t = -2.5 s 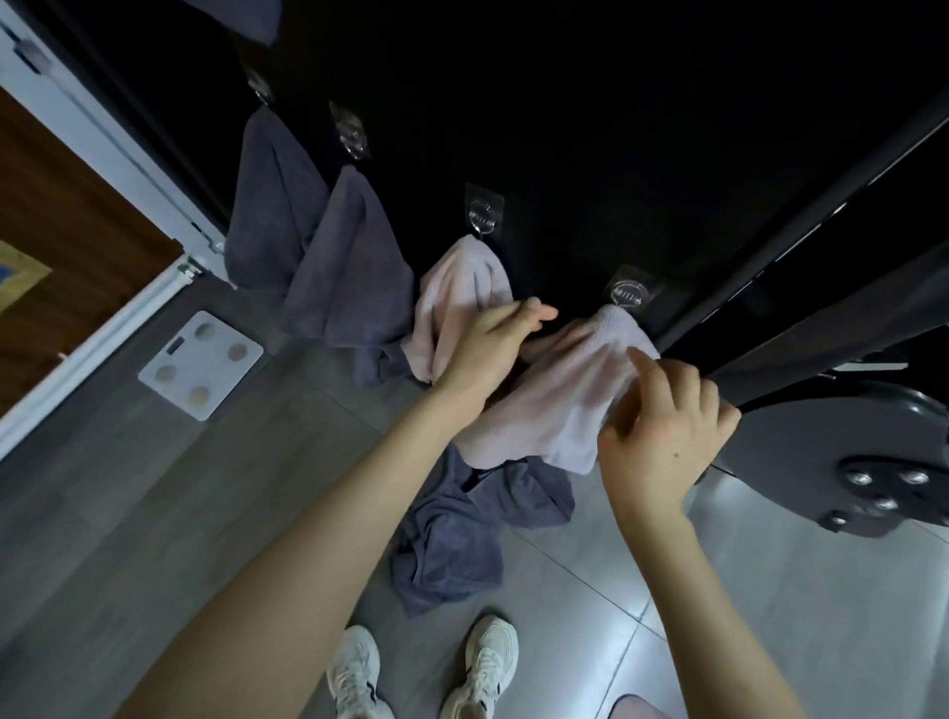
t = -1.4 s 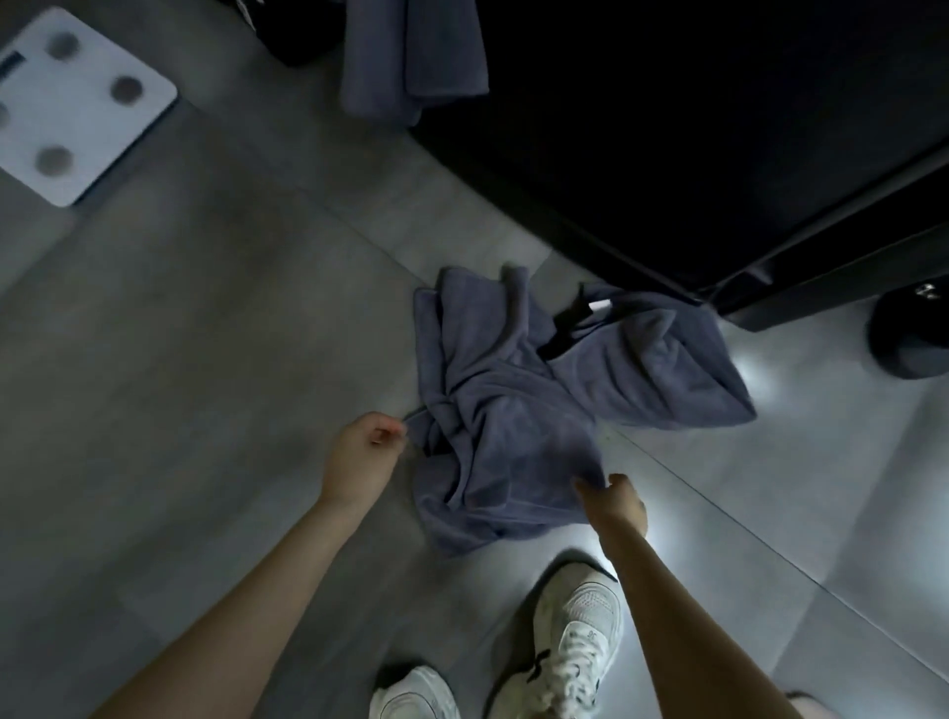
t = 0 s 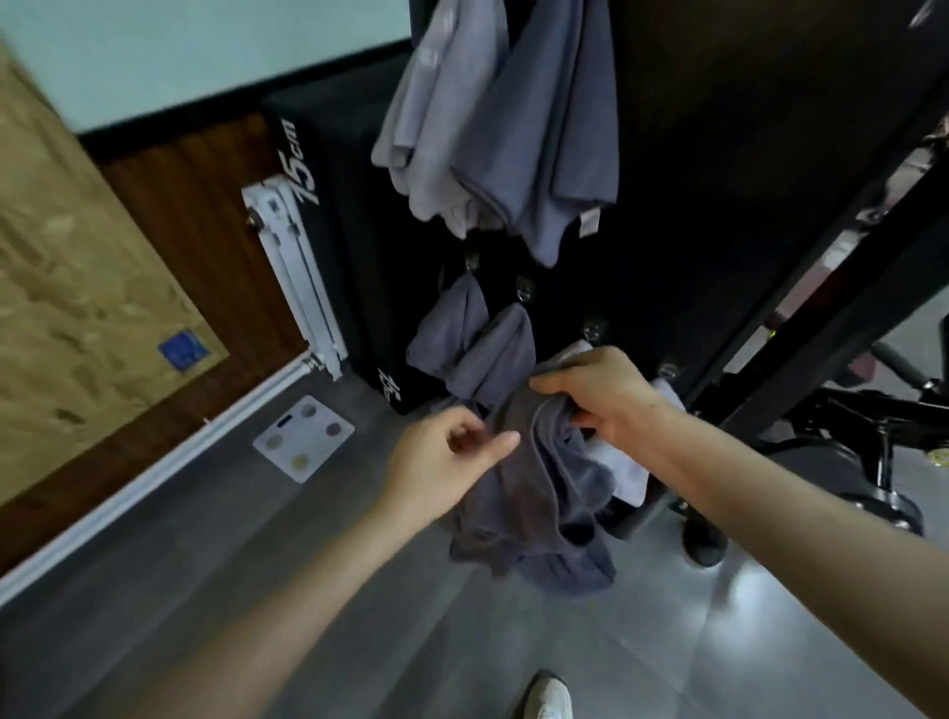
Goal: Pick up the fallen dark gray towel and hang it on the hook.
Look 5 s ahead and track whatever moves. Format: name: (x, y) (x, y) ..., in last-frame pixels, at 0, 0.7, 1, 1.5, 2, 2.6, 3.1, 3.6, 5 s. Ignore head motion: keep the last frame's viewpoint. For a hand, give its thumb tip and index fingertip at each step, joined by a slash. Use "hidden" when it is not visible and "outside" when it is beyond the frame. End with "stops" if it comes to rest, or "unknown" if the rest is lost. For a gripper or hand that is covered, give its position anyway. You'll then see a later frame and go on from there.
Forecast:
dark gray towel: (531, 482) (494, 427) (482, 403) (459, 388) (417, 436) (468, 478) (468, 571) (446, 507) (400, 510)
left hand: (515, 436)/(489, 439) (441, 284)/(431, 289) (411, 104)/(405, 134) (260, 88)/(253, 111) (217, 247)/(205, 265) (289, 402)/(250, 437) (444, 452)/(442, 468) (414, 478)/(411, 467) (326, 445)/(330, 425)
right hand: (530, 386)/(537, 383) (545, 281)/(554, 290) (563, 274)/(562, 342) (580, 403)/(607, 401) (612, 405)/(625, 398) (622, 402)/(620, 409) (460, 465)/(461, 464) (468, 540)/(424, 485) (453, 456)/(464, 457)

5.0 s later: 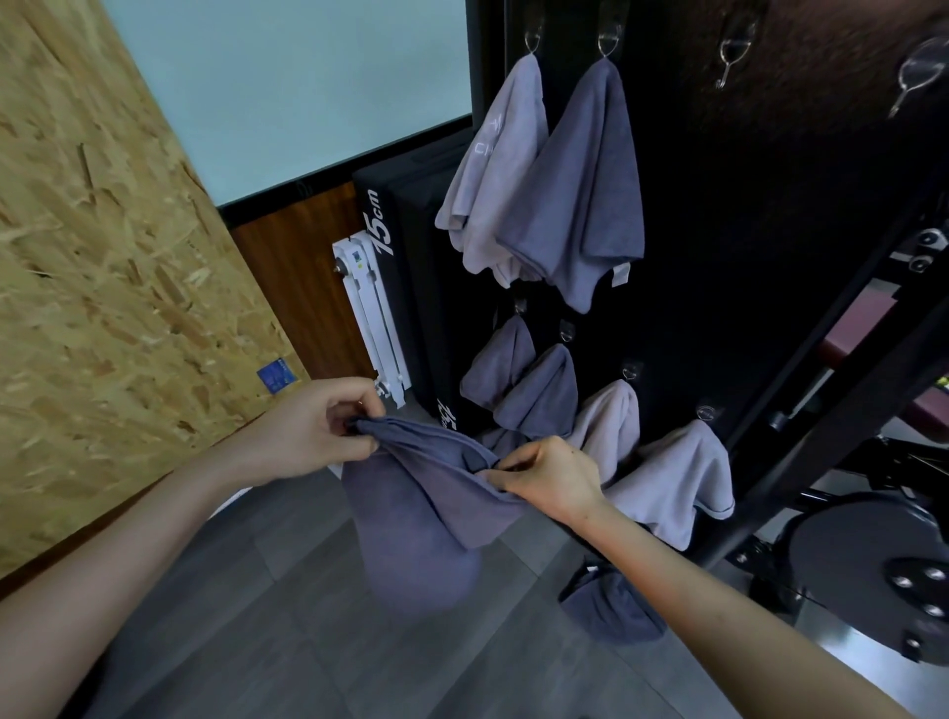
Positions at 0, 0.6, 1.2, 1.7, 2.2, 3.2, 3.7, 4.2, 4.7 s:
dark gray towel: (427, 504) (463, 504) (481, 536) (493, 532) (529, 482) (619, 437) (508, 442) (503, 429) (539, 444)
left hand: (376, 449)/(380, 435) (364, 458)/(379, 453) (362, 471)/(365, 466) (398, 459)/(395, 456) (449, 375)/(445, 389) (531, 414)/(535, 380) (555, 307)/(567, 306) (491, 300)/(489, 321) (473, 354)/(442, 309)
right hand: (477, 471)/(488, 474) (556, 462)/(526, 475) (526, 499)/(545, 488) (566, 454)/(585, 453) (614, 383)/(616, 335) (730, 291)/(727, 275) (696, 398)/(651, 402) (583, 448)/(581, 452) (623, 410)/(633, 382)

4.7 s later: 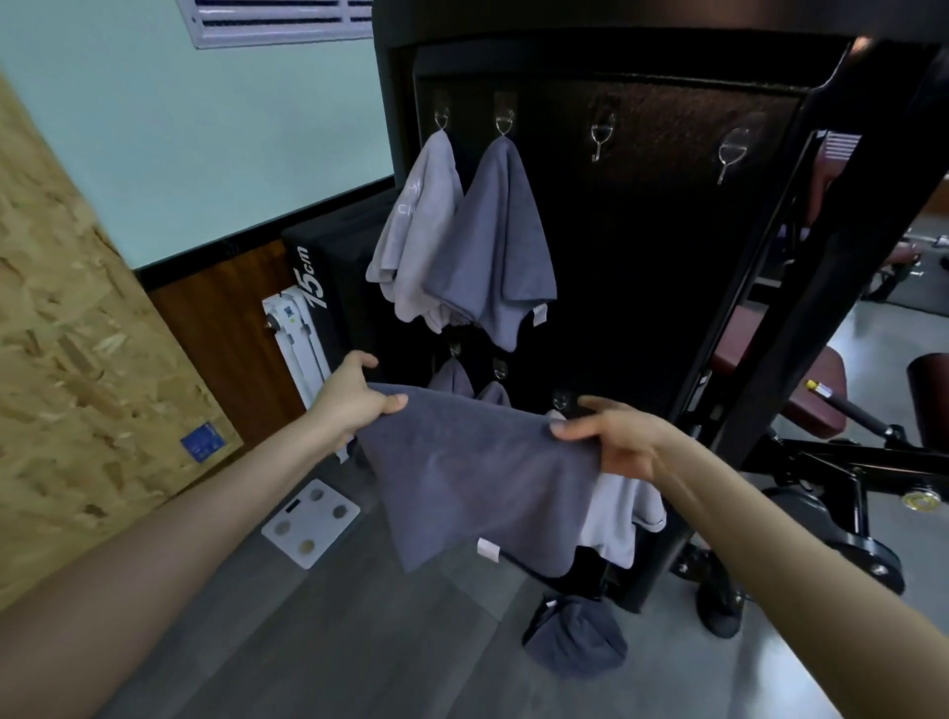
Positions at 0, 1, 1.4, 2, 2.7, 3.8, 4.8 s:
dark gray towel: (477, 477) (598, 243) (563, 198) (551, 197) (642, 243) stops
dark gray towel: (575, 635) (575, 635) (575, 635) (575, 635) (575, 635) (568, 631) (541, 601)
left hand: (408, 398)/(376, 358) (577, 180)/(594, 167) (584, 134)/(582, 152) (587, 133)/(584, 158) (546, 168)/(555, 189) (479, 678)/(482, 673) (520, 615)/(490, 553)
right hand: (548, 436)/(557, 410) (586, 194)/(602, 171) (609, 160)/(605, 144) (614, 168)/(606, 162) (627, 246)/(615, 231) (579, 663)/(601, 640) (582, 591)/(583, 579)

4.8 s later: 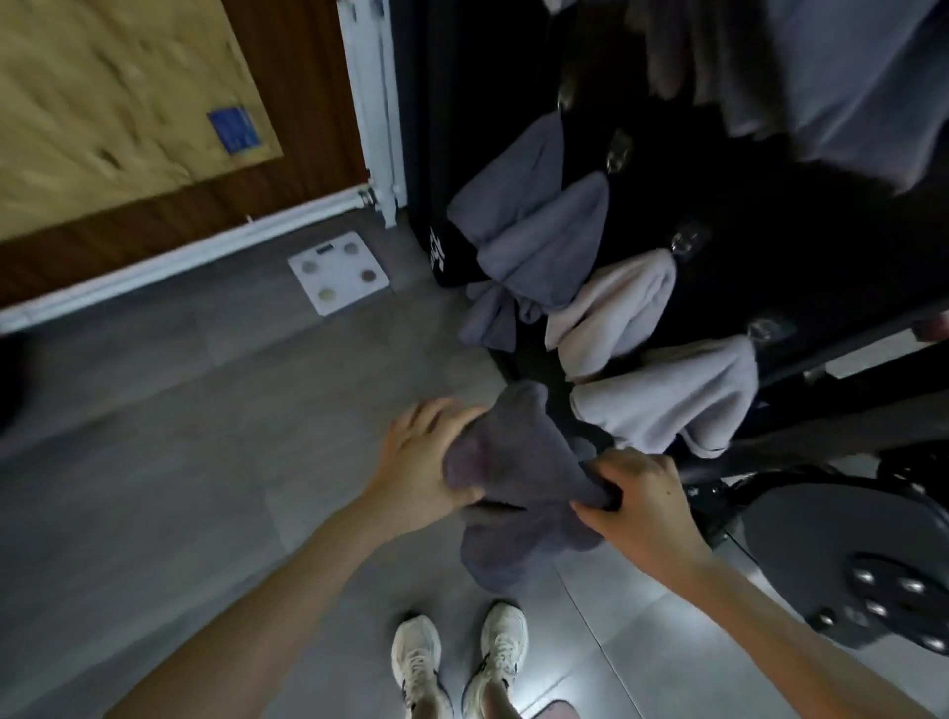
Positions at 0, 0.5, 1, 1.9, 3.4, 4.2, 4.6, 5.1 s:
dark gray towel: (522, 486) (631, 525) hidden hidden hidden hidden hidden hidden
left hand: (486, 489)/(483, 399) (527, 350)/(510, 318) unknown
right hand: (582, 502)/(594, 492) (743, 433)/(720, 395) unknown

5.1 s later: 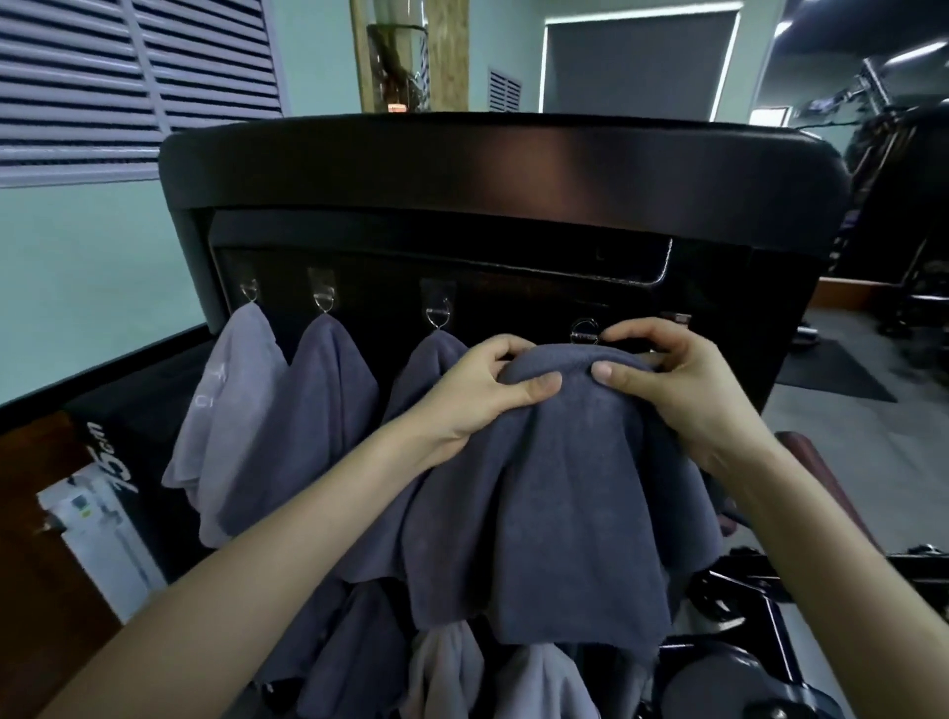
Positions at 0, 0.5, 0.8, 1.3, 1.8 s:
dark gray towel: (571, 497) (569, 455) (571, 490) (575, 487) (591, 491)
left hand: (560, 377)/(552, 362) (577, 321)/(554, 340) (577, 348)/(557, 371) (542, 406)/(547, 379) (540, 411)/(548, 390)
right hand: (591, 368)/(599, 334) (609, 335)/(608, 329) (609, 360)/(609, 376) (608, 363)/(603, 356) (621, 384)/(597, 358)

